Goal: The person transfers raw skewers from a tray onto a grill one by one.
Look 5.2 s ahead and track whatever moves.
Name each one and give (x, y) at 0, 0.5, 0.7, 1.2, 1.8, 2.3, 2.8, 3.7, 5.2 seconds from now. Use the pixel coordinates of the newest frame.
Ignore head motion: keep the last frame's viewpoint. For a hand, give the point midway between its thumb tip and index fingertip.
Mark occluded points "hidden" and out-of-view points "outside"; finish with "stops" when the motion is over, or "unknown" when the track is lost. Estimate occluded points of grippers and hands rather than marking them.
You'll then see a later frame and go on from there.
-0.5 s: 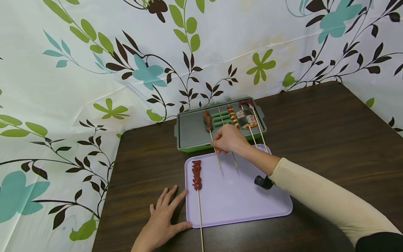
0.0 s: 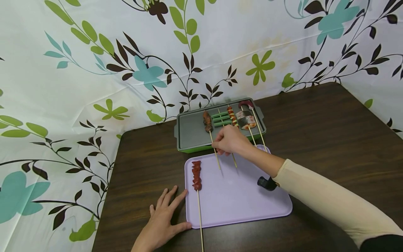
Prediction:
red meat skewer: (197, 183) (197, 183) (197, 183) (197, 183) (197, 183) (198, 183) (198, 183) (202, 182) (192, 149)
right hand: (212, 147) (216, 153) (217, 170) (214, 211) (206, 220) (199, 221) (200, 221) (208, 217) (197, 184)

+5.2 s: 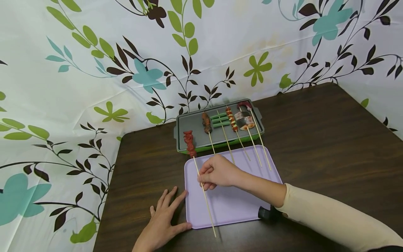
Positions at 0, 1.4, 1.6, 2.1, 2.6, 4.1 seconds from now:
red meat skewer: (191, 150) (196, 132) stops
right hand: (197, 184) (194, 154) (194, 154) (196, 156) (197, 158) (249, 181)

